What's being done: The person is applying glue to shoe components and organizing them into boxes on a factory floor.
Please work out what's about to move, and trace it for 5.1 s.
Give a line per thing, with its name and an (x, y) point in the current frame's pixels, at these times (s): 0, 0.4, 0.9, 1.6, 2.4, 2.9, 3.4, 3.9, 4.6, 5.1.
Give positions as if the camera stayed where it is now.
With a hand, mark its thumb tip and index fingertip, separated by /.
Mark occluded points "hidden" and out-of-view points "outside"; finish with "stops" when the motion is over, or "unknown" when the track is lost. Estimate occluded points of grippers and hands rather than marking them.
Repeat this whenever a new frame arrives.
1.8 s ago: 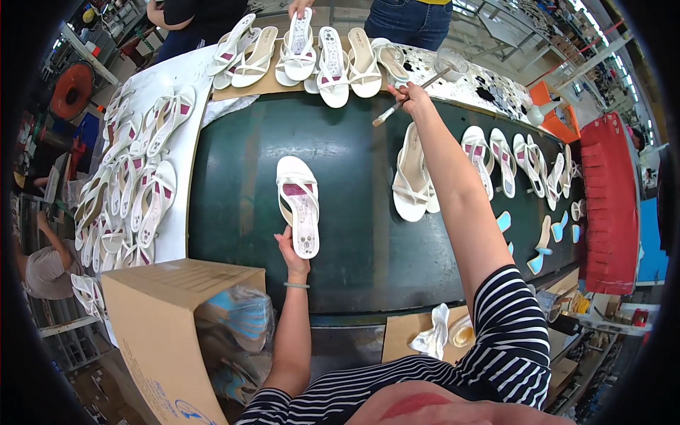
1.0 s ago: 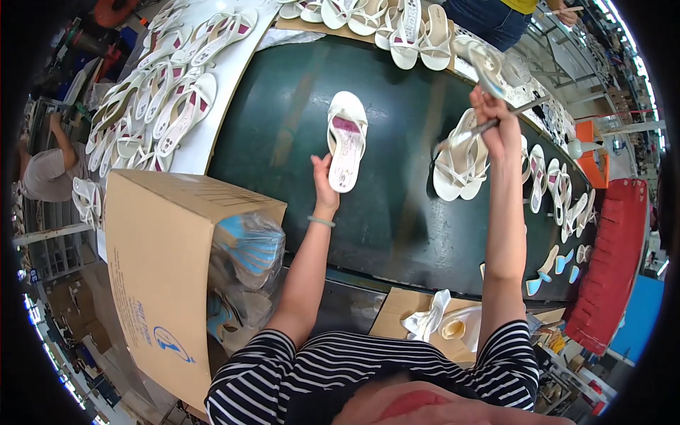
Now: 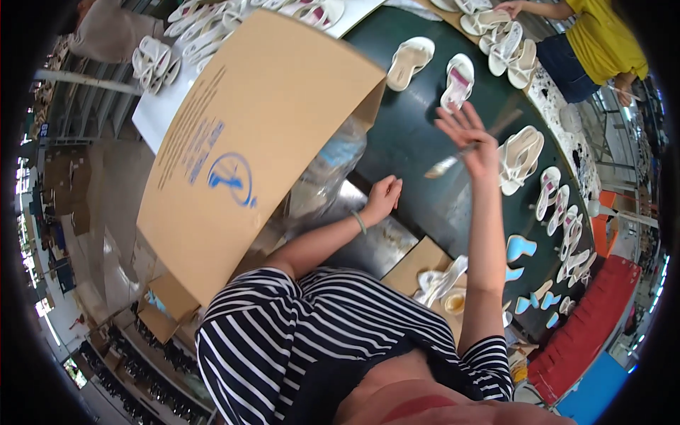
long thin brush: (473, 146) (520, 285) (501, 326) (477, 321) (435, 252) (407, 250) (448, 286) (475, 242) (434, 222) (421, 268)
stack of blue insoles: hidden hidden hidden (340, 250) (396, 253) (392, 248) (392, 225) (422, 247) (420, 268) (400, 292)
small stack of blue insoles: hidden hidden hidden hidden hidden hidden hidden hidden (386, 255) (354, 240)
left hand: (400, 181)/(396, 193) (348, 232)/(350, 225) (256, 192)/(267, 200) (335, 256)/(333, 231) (395, 255)/(400, 223) (395, 238)/(398, 219) (393, 206)/(398, 199) (417, 234)/(429, 203) (394, 258)/(406, 240) (360, 267)/(376, 257)
right hand: (467, 133)/(461, 103) (538, 275)/(535, 254) (500, 308)/(504, 295) (471, 306)/(472, 294) (417, 257)/(418, 236) (400, 260)/(405, 254) (412, 290)/(410, 287) (442, 260)/(479, 231) (427, 244)/(444, 243) (415, 257)/(430, 256)

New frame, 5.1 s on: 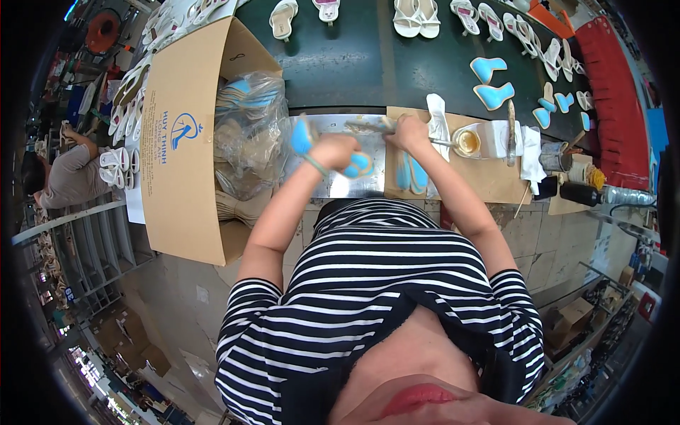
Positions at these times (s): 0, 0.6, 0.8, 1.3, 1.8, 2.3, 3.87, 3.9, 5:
long thin brush: (409, 136) (523, 143) (578, 193) (625, 186) (609, 170) (610, 167) (539, 160) (532, 161) (500, 148)
wide wooden glue brush: (511, 130) (511, 130) (511, 130) (511, 130) (511, 130) (511, 130) (531, 144) (523, 146) (496, 135)
stack of blue insoles: (411, 170) (405, 156) stops
left hand: (351, 166)/(360, 151) (351, 145)/(358, 133) (345, 145)/(350, 135) (351, 134)/(356, 126) (341, 145)/(344, 138) (352, 137)/(355, 131) (397, 144)/(391, 124) (397, 144)/(392, 123) (404, 141)/(398, 114)
right hand: (395, 130)/(408, 122) (511, 162)/(500, 146) (559, 198)/(560, 185) (614, 194)/(614, 196) (602, 178)/(603, 179) (602, 176)/(603, 173) (529, 144)/(528, 140) (519, 144)/(519, 141) (485, 134)/(484, 134)

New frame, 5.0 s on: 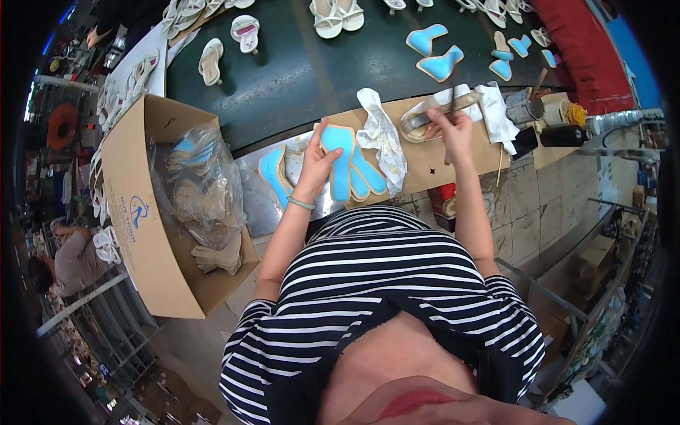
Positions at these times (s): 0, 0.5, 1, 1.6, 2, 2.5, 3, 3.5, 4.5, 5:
long thin brush: (450, 122) (476, 122) (479, 112) (465, 120) (486, 86) (383, 18) (344, 12) (364, 40) (415, 31) (395, 9)
wide wooden glue brush: (440, 110) (460, 111) (462, 111) (457, 110) (474, 78) (388, 32) (364, 20) (370, 39) (402, 19) (389, 17)
blue insole with tan edge: hidden hidden hidden hidden (277, 169) (333, 127) (339, 118) (326, 109) (306, 111) (310, 113)
blue insole with tan edge: hidden hidden (263, 179) (244, 194) stops
left hand: (343, 151)/(332, 124) (283, 159)/(265, 147) (266, 176)/(249, 172) (281, 176)/(262, 174) (279, 153)/(268, 145) (342, 126)/(344, 107) (344, 118)/(347, 100) (326, 102)/(326, 86) (300, 96)/(297, 78) (300, 98)/(300, 81)
right hand: (429, 114)/(429, 114) (453, 110)/(453, 109) (461, 105)/(459, 109) (451, 108)/(451, 111) (471, 78)/(463, 76) (362, 58)/(368, 44) (342, 46)/(349, 36) (354, 49)/(361, 41) (384, 24)/(387, 19) (362, 39)/(362, 26)

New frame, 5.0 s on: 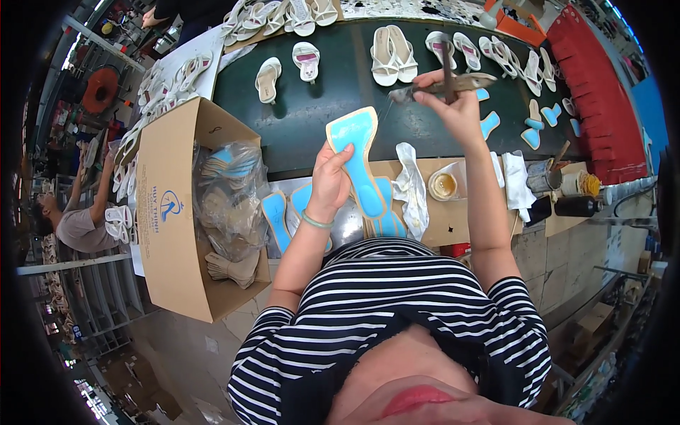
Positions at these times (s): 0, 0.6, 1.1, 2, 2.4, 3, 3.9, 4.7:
long thin brush: (448, 80) (452, 103) (392, 114) (464, 156) (388, 110) (449, 171) (457, 102) (413, 87)
wide wooden glue brush: (442, 87) (433, 119) (399, 122) (437, 154) (415, 110) (458, 183) (454, 111) (428, 98)
blue insole with tan edge: (356, 159) (350, 161) (363, 167) (341, 129) (372, 166) (339, 150) (387, 172) (392, 174)
left hand: (350, 144)/(352, 128) (350, 166)/(348, 143) (367, 190)/(362, 144) (354, 148)/(336, 115) (372, 182)/(374, 144) (321, 149)/(304, 120) (387, 158)/(381, 138) (386, 152)/(388, 138)
right hand: (415, 102)/(417, 91) (416, 138)/(418, 122) (390, 145)/(389, 127) (407, 171)/(408, 156) (403, 125)/(405, 116) (450, 185)/(455, 181) (427, 115)/(430, 110) (411, 115)/(411, 106)

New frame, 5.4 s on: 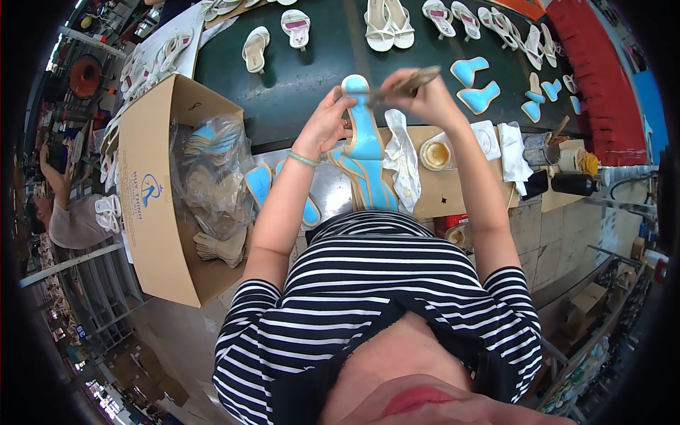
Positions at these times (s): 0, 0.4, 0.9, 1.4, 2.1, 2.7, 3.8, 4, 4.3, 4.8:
long thin brush: (382, 91) (367, 90) (425, 171) (398, 160) (504, 135) (470, 126) (523, 171) (514, 170) (512, 170) (513, 163)
wide wooden glue brush: (398, 86) (394, 85) (429, 147) (409, 139) (487, 141) (484, 140) (482, 133) stops
blue insole with tan edge: (361, 119) (357, 115) (352, 108) (349, 111) (308, 80) stops
left hand: (354, 98)/(358, 92) (349, 107)/(357, 98) (352, 126)/(351, 90) (346, 127)/(349, 95) (294, 80)/(289, 67) (278, 131)/(276, 122) (261, 73)/(253, 64) (261, 68)/(256, 62) (259, 71)/(256, 62) (258, 63)/(257, 60)
right hand: (390, 110)/(389, 99) (379, 101)/(375, 90) (409, 154)/(406, 142) (403, 148)/(398, 139) (476, 142)/(482, 135) (480, 150)/(492, 144) (536, 149)/(505, 147) (520, 148)/(494, 153) (515, 147)/(492, 155) (514, 142)/(491, 151)

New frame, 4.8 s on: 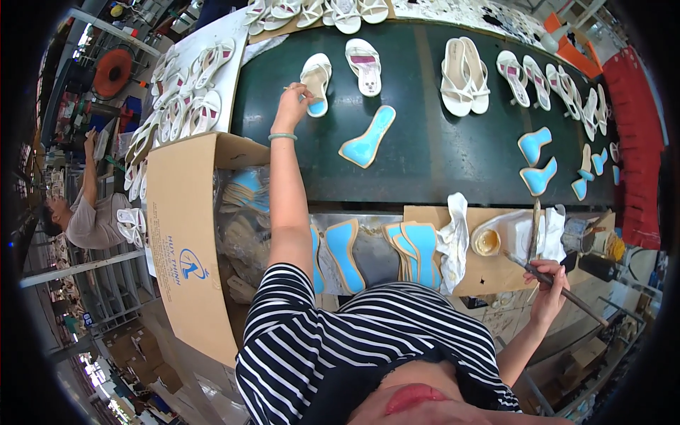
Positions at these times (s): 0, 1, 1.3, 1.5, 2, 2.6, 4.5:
white sandal with beige insole: (316, 83) (311, 79) (326, 72) (363, 95) (402, 159) (389, 186) (450, 202)
long thin brush: (557, 288) (556, 287) (559, 300) (555, 307) (538, 298) (529, 267) (511, 342)
left hand: (310, 101)/(310, 97) (308, 91)/(308, 83) (331, 99)/(319, 73) (373, 132)/(360, 84) (409, 192)/(389, 146) (396, 207)/(380, 172) (457, 229)/(445, 186)
right hand: (564, 269)/(542, 270) (563, 268)/(540, 272) (557, 282)/(545, 282) (545, 291)/(543, 288) (519, 281)/(519, 278) (505, 252)/(506, 249) (493, 323)/(496, 323)

